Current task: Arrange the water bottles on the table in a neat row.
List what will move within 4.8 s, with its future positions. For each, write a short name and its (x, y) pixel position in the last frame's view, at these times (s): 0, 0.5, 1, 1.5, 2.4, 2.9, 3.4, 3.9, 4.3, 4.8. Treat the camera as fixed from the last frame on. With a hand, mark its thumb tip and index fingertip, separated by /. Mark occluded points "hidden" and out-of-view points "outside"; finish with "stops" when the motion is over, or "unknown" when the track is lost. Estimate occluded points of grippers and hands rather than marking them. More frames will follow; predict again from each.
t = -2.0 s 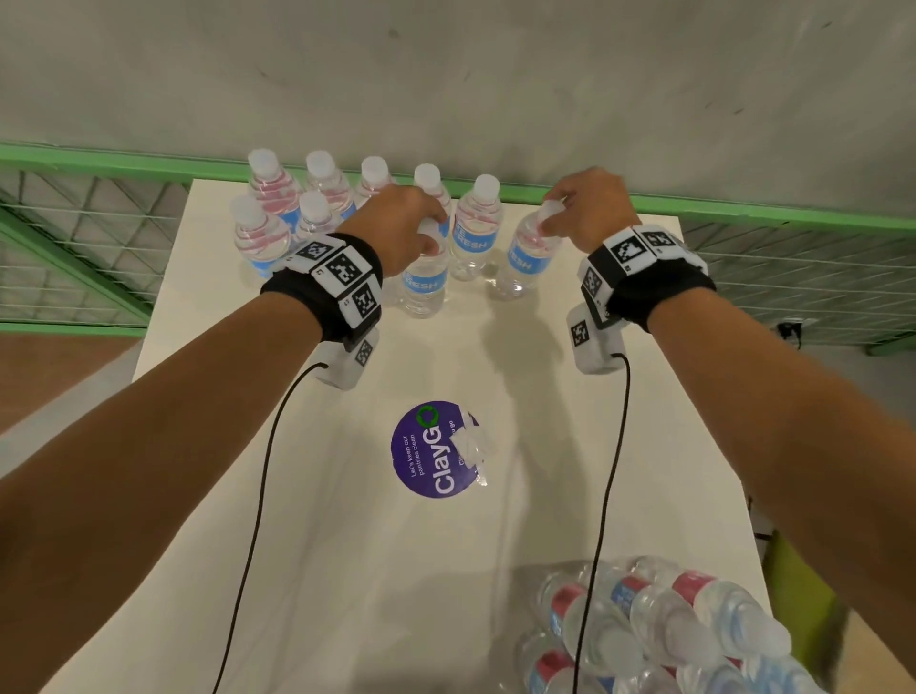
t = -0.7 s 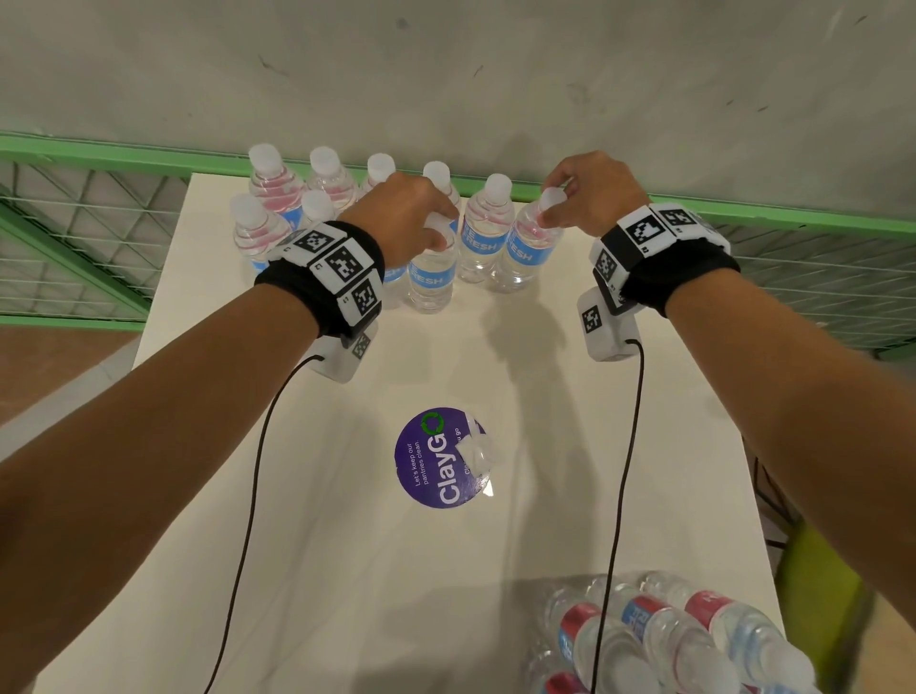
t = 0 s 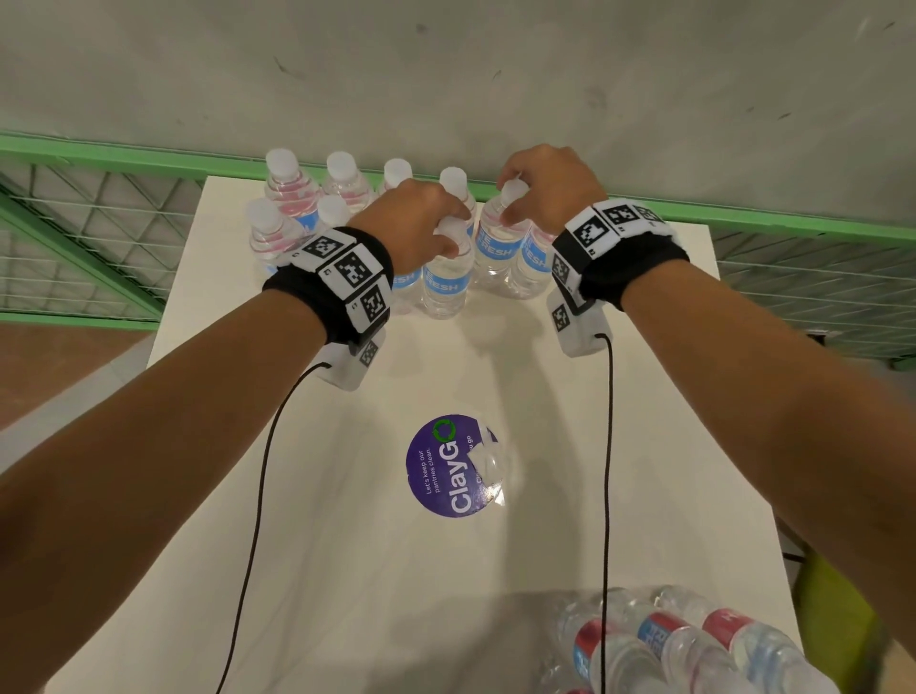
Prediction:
clear water bottle with blue label: (535, 258) (535, 258) (546, 248) (543, 240) stops
clear water bottle with blue label: hidden hidden hidden hidden hidden hidden hidden outside (314, 438) (289, 396)
clear water bottle with blue label: hidden hidden hidden hidden hidden outside (587, 689) (576, 648) (434, 455) (436, 406)
left hand: (454, 249)/(465, 214) (453, 246)/(465, 214) (454, 247)/(465, 211) (454, 247)/(465, 212) outside outside outside outside (302, 430)/(323, 393) (284, 377)/(298, 344)
right hand: (502, 224)/(500, 188) (504, 216)/(500, 182) (573, 229)/(565, 205) (573, 215)/(554, 194) (573, 547)/(551, 495) outside outside (582, 654)/(575, 611) (441, 442)/(447, 419) (442, 394)/(427, 364)

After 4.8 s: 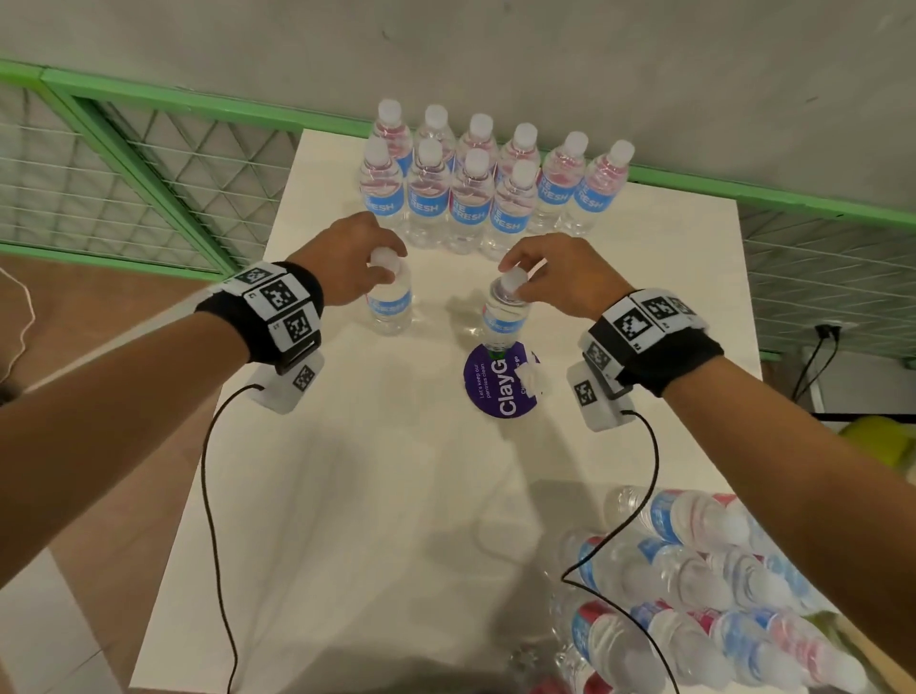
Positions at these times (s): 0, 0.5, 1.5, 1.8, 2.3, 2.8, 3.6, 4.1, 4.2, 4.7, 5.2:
clear water bottle with blue label: (388, 295) (383, 277) (371, 224) (371, 225) (373, 224) (381, 235) stops
clear water bottle with blue label: (504, 310) (515, 295) (552, 220) stops
clear water bottle with blue label: (605, 564) (605, 564) hidden hidden hidden hidden hidden (602, 558) (585, 527) (444, 322) (435, 297)
clear water bottle with blue and red label: (608, 640) (608, 640) (608, 640) (608, 640) (608, 640) (608, 640) (608, 640) (602, 621) (599, 590) (526, 346) (517, 320)
left hand: (391, 274)/(401, 252) (389, 253)/(388, 223) (374, 204)/(375, 177) (376, 205)/(375, 178) (377, 203)/(375, 178) (375, 208)/(376, 158) (637, 617)/(666, 589) (629, 570)/(646, 551) (609, 521)/(620, 503) (460, 301)/(464, 280) (446, 284)/(449, 252)
right hand: (514, 294)/(502, 271) (529, 276)/(526, 257) (566, 200)/(566, 173) (568, 201)/(565, 175) (567, 200)/(565, 175) (568, 205)/(569, 158) (664, 656)/(680, 629) (636, 650)/(617, 606) (631, 602)/(619, 566) (548, 330)/(543, 316) (527, 302)/(526, 284)

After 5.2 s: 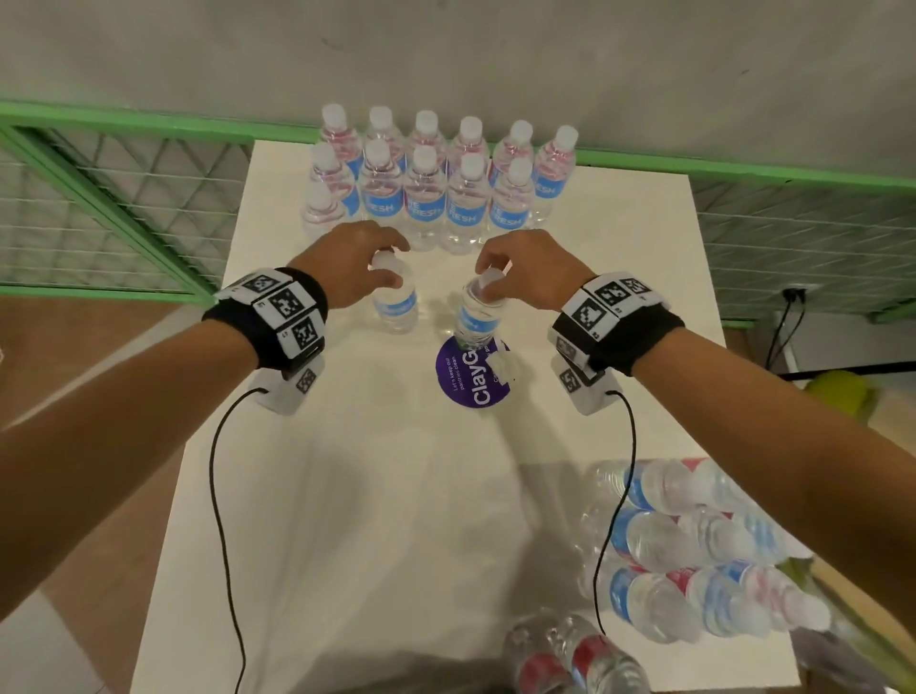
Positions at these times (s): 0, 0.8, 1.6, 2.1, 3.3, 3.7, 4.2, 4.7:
clear water bottle with blue label: (395, 295) (387, 274) (376, 243) stops
clear water bottle with blue and red label: (478, 310) (515, 285) (549, 217) (550, 211) stops
clear water bottle with blue and red label: (538, 664) (538, 664) (538, 664) (538, 664) (538, 664) (538, 664) (538, 664) (463, 505)
left hand: (402, 281)/(404, 250) (389, 244)/(390, 224) (372, 217)/(376, 197) (373, 212)/(379, 193) (375, 213)/(377, 192) (379, 223)/(386, 178) (565, 629)/(587, 610) outside
right hand: (483, 291)/(482, 273) (525, 259)/(528, 243) (563, 193)/(565, 171) (561, 191)/(562, 166) (561, 189)/(565, 161) (574, 185)/(575, 150) (693, 517)/(659, 475) (679, 496)/(667, 478)

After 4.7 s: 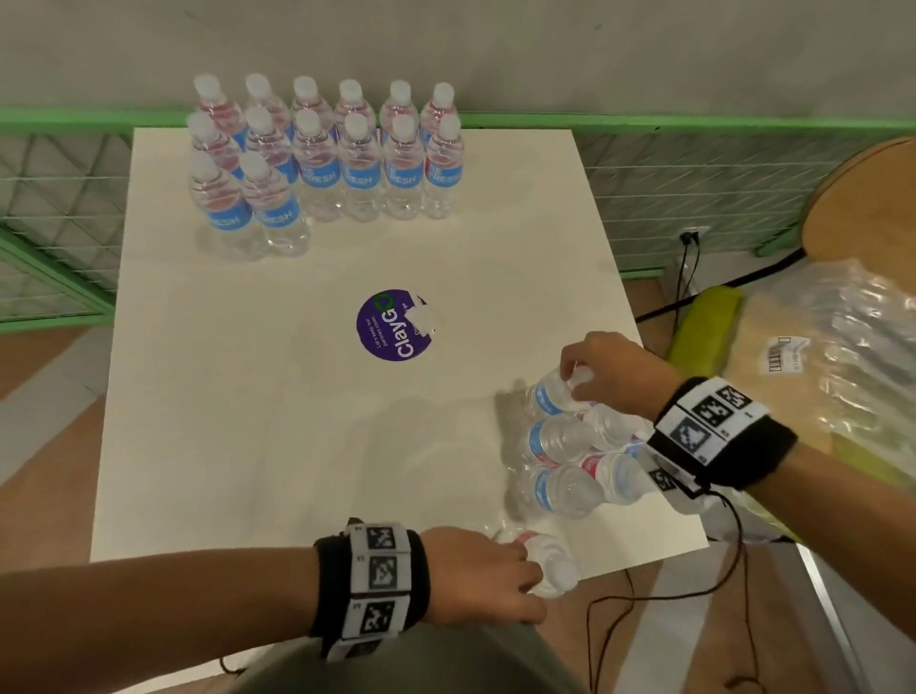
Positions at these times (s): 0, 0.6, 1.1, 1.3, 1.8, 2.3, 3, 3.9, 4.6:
clear water bottle with blue and red label: (383, 434) (294, 308) (236, 261) (232, 260) (223, 247) stops
clear water bottle with blue label: (558, 393) (386, 299) (355, 260) (351, 256) (330, 216) (319, 201) stops
left hand: (486, 599)/(515, 601) (290, 291)/(298, 271) (228, 244)/(233, 222) (229, 248)/(233, 220) (210, 228)/(215, 203) (207, 223)/(209, 198) (210, 221)/(210, 196) (220, 221)/(209, 196) (212, 222)/(208, 194)
right hand: (575, 392)/(565, 380) (391, 274)/(382, 266) (338, 237)/(340, 223) (339, 238)/(339, 217) (312, 186)/(320, 170) (301, 172)/(308, 155) stops

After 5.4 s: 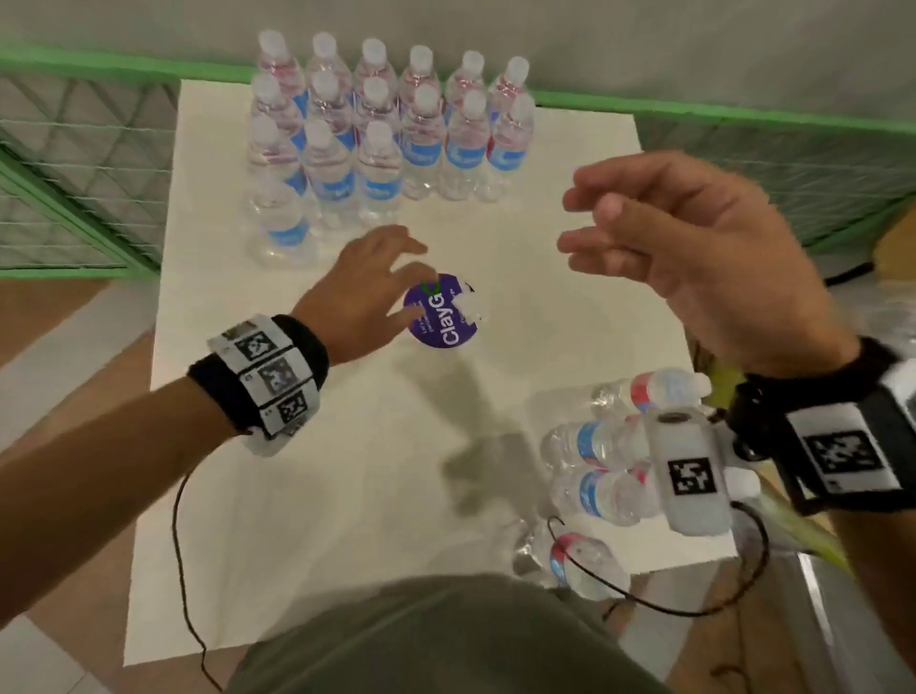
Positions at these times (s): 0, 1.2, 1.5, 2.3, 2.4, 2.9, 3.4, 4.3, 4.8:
clear water bottle with blue and red label: (577, 560) (642, 527) (506, 379) (356, 262) (351, 259) (338, 245) (328, 227) (328, 214) (329, 211)
clear water bottle with blue and red label: (595, 444) (548, 378) (536, 362) (438, 255) (436, 255) (434, 251) (424, 226) (422, 182) (423, 179)
left hand: (422, 309)/(427, 279) (621, 484)/(631, 466) (504, 339)/(509, 317) (360, 241)/(352, 217) (354, 238)/(349, 218) (340, 224)/(337, 198) (336, 205)/(329, 192) (334, 189)/(330, 167) (334, 186)/(330, 164)
right hand: (604, 210)/(580, 186) (614, 415)/(599, 397) (550, 346)/(538, 330) (438, 229)/(439, 214) (443, 226)/(434, 212) (428, 231)/(439, 203) (421, 198)/(425, 175) (424, 151)/(424, 127) (423, 148)/(423, 126)

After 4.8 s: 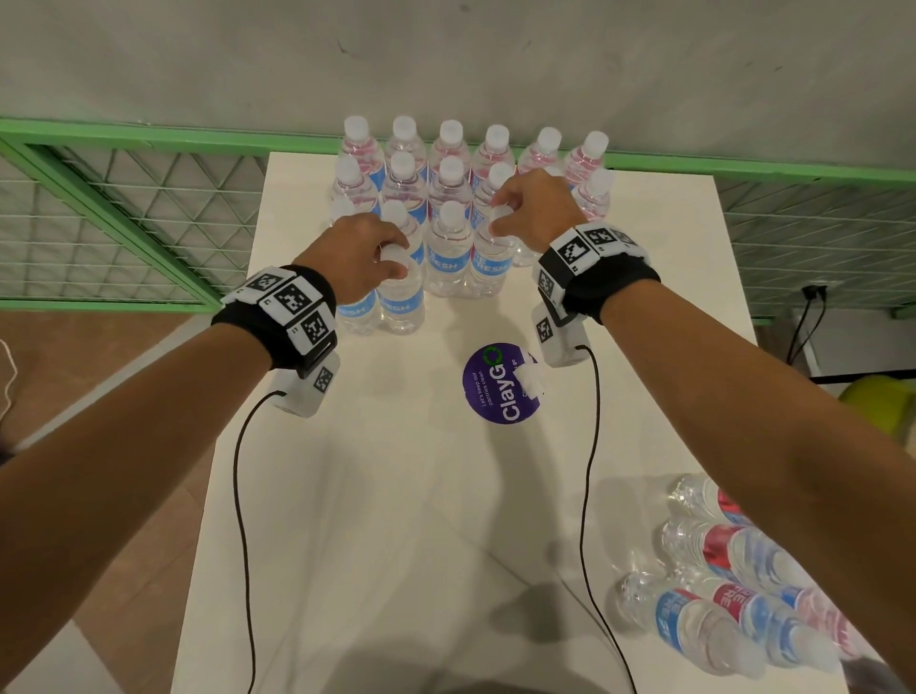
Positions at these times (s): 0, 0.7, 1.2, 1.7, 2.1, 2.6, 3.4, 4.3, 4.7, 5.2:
clear water bottle with blue and red label: (399, 293) (427, 307) stops
clear water bottle with blue and red label: (720, 548) hidden hidden (645, 482) (515, 376) (473, 326) (452, 295) stops
clear water bottle with blue label: (691, 625) (687, 626) (684, 627) (672, 566) (594, 391) (557, 326) (539, 261) stops
left hand: (406, 268)/(403, 245) (576, 365)/(581, 341) (763, 599)/(811, 589) (683, 486)/(694, 464) (533, 363)/(541, 341) (486, 308)/(487, 288) (459, 273)/(460, 249) (463, 270)/(462, 246) (473, 277)/(476, 240) (790, 539)/(806, 520)
right hand: (496, 228)/(496, 204) (642, 381)/(630, 355) outside/(738, 641) (722, 576)/(728, 558) (628, 390)/(619, 366) (574, 315)/(576, 291) (553, 243)/(548, 214) (548, 240)/(543, 214) (561, 253)/(566, 197) (861, 516)/(828, 480)

